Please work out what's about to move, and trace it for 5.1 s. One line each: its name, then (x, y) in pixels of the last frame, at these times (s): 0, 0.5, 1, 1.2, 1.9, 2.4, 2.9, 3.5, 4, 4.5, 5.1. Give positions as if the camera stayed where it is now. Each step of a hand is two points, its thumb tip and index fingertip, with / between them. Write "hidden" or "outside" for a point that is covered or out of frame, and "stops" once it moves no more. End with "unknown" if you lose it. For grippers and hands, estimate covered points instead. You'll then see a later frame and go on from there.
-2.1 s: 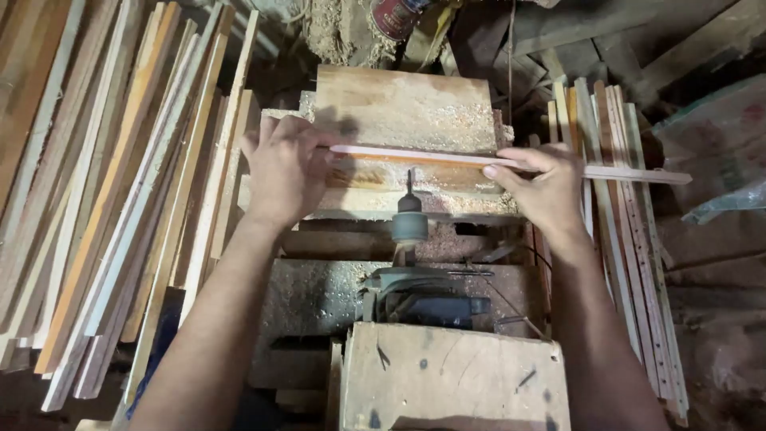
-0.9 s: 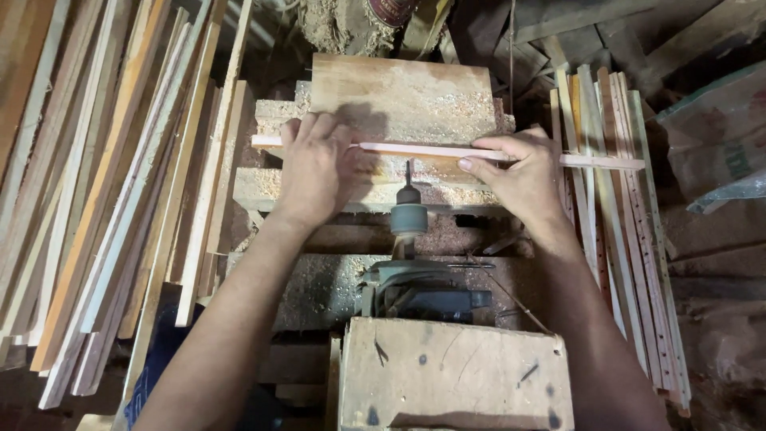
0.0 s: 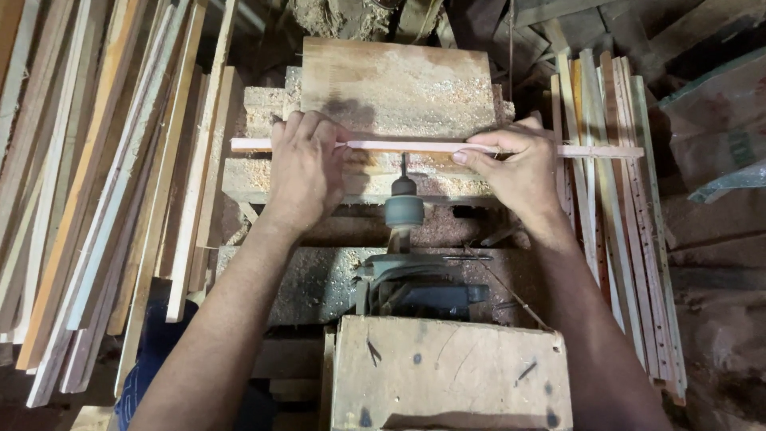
pale pink wooden strip with an orange side: (437, 147) (437, 151) (437, 154) (435, 140) (416, 147) (416, 148) (399, 140) (395, 144) (396, 146) (381, 144) (375, 143)
left hand: (341, 152)/(340, 151) (342, 153)/(341, 153) (344, 156)/(342, 156) (356, 145)/(357, 137) (352, 154)/(357, 148) (351, 156)/(356, 150) (342, 150)/(340, 141) (351, 152)/(352, 146) (356, 157)/(353, 148) (378, 157)/(378, 141) (366, 156)/(362, 146)
right hand: (455, 155)/(468, 140) (455, 160)/(468, 145) (459, 162)/(471, 149) (457, 147)/(464, 136) (440, 155)/(448, 145) (437, 155)/(448, 145) (448, 152)/(460, 134) (449, 153)/(463, 139) (449, 156)/(462, 140) (438, 153)/(446, 141) (432, 152)/(444, 140)

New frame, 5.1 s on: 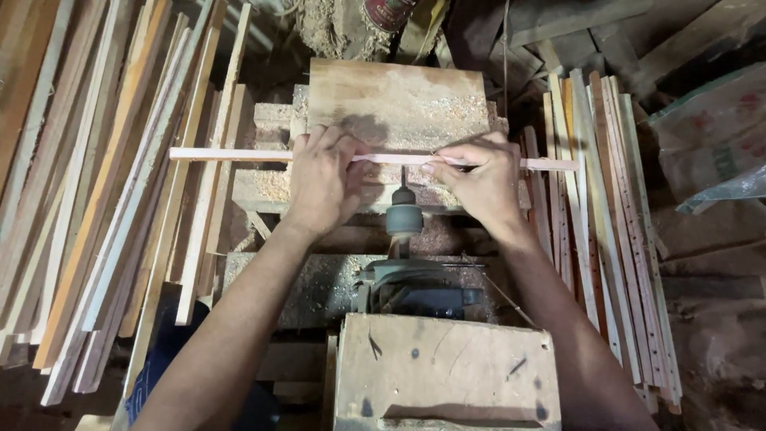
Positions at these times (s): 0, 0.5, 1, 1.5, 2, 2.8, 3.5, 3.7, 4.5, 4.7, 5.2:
pale pink wooden strip with an orange side: (375, 158) (374, 159) (375, 164) (354, 154) (353, 157) (351, 164) (331, 158) (331, 161) (331, 162) (291, 146) (230, 147)
left hand: (366, 170)/(362, 162) (363, 171)/(362, 165) (362, 178)/(360, 172) (347, 165)/(343, 158) (345, 168)/(342, 160) (340, 174)/(342, 168) (360, 170)/(360, 160) (360, 171)/(359, 163) (360, 176)/(359, 169) (330, 162)/(327, 144) (369, 167)/(375, 151)
right hand: (429, 167)/(440, 155) (430, 169)/(440, 156) (430, 173)/(438, 160) (440, 169)/(453, 151) (443, 169)/(455, 155) (441, 175)/(453, 161) (433, 172)/(446, 154) (434, 173)/(447, 157) (436, 176)/(449, 152) (464, 169)/(477, 145) (431, 164)/(436, 146)

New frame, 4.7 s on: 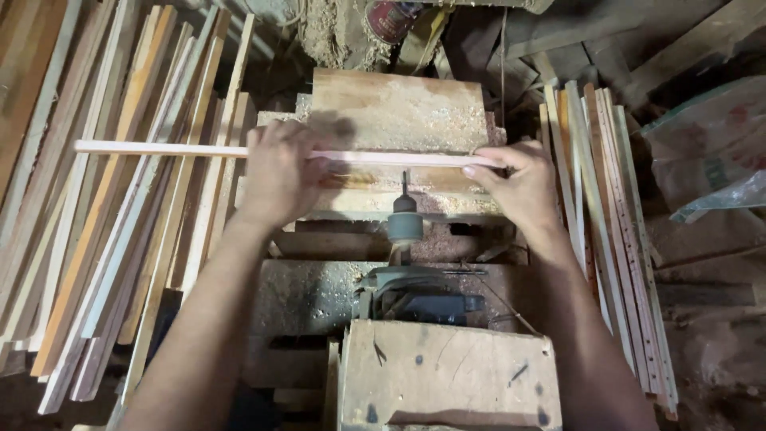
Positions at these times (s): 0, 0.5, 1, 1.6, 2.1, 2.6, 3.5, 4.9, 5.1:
pale pink wooden strip with an orange side: (296, 153) (235, 153) (235, 156) (234, 164) (233, 167) (212, 154) (213, 160) (193, 157) (193, 158)
left hand: (334, 169)/(331, 151) (372, 174)/(378, 158) (369, 172)/(369, 163) (367, 176)/(366, 168) (367, 182)/(367, 172) (369, 170)/(370, 161) (368, 177)/(366, 169) stops
right hand: (465, 177)/(478, 154) (432, 172)/(438, 154) (432, 174)/(438, 158) (431, 176)/(438, 164) (435, 180)/(442, 166) (434, 173)/(436, 158) (434, 178)/(437, 165) (425, 171)/(425, 158) (425, 175)/(424, 160)

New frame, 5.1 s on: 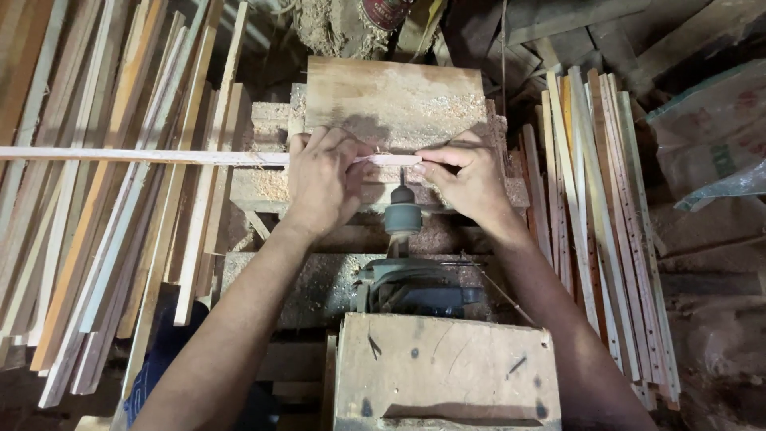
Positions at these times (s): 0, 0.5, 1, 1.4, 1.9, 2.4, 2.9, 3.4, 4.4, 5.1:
pale pink wooden strip with an orange side: (182, 157) (181, 160) (187, 152) (247, 155) (675, 102) (674, 228) (680, 246) hidden hidden hidden
left hand: (363, 173)/(362, 164) (364, 173)/(363, 166) (357, 163)/(352, 135) (337, 175)/(342, 164) (660, 175)/(682, 157) (620, 258)/(635, 231) (609, 251)/(599, 224) (329, 186)/(318, 144) (97, 279)/(97, 281) (82, 283)/(63, 284)
right hand: (423, 170)/(421, 156) (424, 172)/(423, 160) (433, 158)/(432, 143) (438, 193)/(443, 158) (659, 274)/(662, 264) (637, 281)/(638, 274) (641, 268)/(658, 253) (470, 205)/(470, 165) (126, 248)/(108, 238) (104, 255)/(88, 241)

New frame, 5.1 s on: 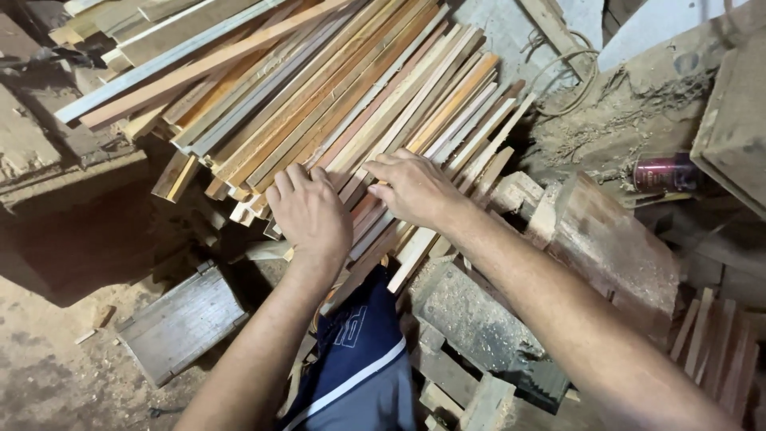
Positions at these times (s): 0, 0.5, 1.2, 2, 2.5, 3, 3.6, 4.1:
light tan wooden strip: (385, 120) (383, 126) (459, 162) (738, 327) (704, 344) (700, 342) (696, 339) (692, 340)
left hand: (325, 196)/(316, 188) (316, 200)/(311, 197) (309, 211)/(308, 207) (560, 247)/(583, 237) (580, 262)/(593, 264) (579, 261)/(589, 258) (577, 256)/(577, 251) (570, 258)/(572, 253)
right hand: (374, 194)/(366, 176) (368, 180)/(359, 151) (389, 188)/(382, 176) (654, 294)/(666, 282) (648, 318)/(661, 309) (637, 309)/(654, 303) (634, 305)/(645, 301) (626, 307)/(642, 302)

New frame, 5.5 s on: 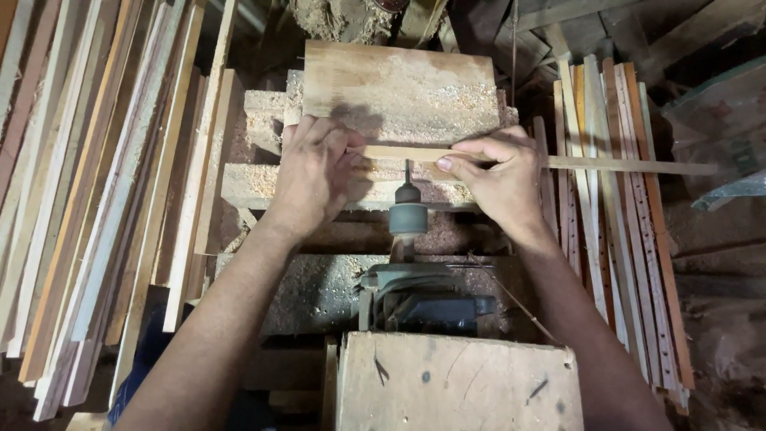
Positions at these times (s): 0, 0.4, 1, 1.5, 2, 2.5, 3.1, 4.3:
light tan wooden strip: (527, 160) (526, 163) (540, 156) (543, 161) (544, 163) (562, 158) (565, 159) (506, 154)
left hand: (352, 164)/(358, 159) (351, 168)/(355, 163) (369, 163)/(377, 148) (367, 167)/(375, 155) (369, 169)/(377, 162) (374, 161)/(381, 151) (380, 164)/(388, 156) (346, 158)/(345, 140)
right hand: (442, 161)/(456, 142) (442, 164)/(456, 145) (442, 159)/(456, 144) (447, 164)/(459, 148) (447, 165)/(460, 148) (463, 162)/(476, 143) (466, 163)/(481, 143) (467, 160)/(472, 146)

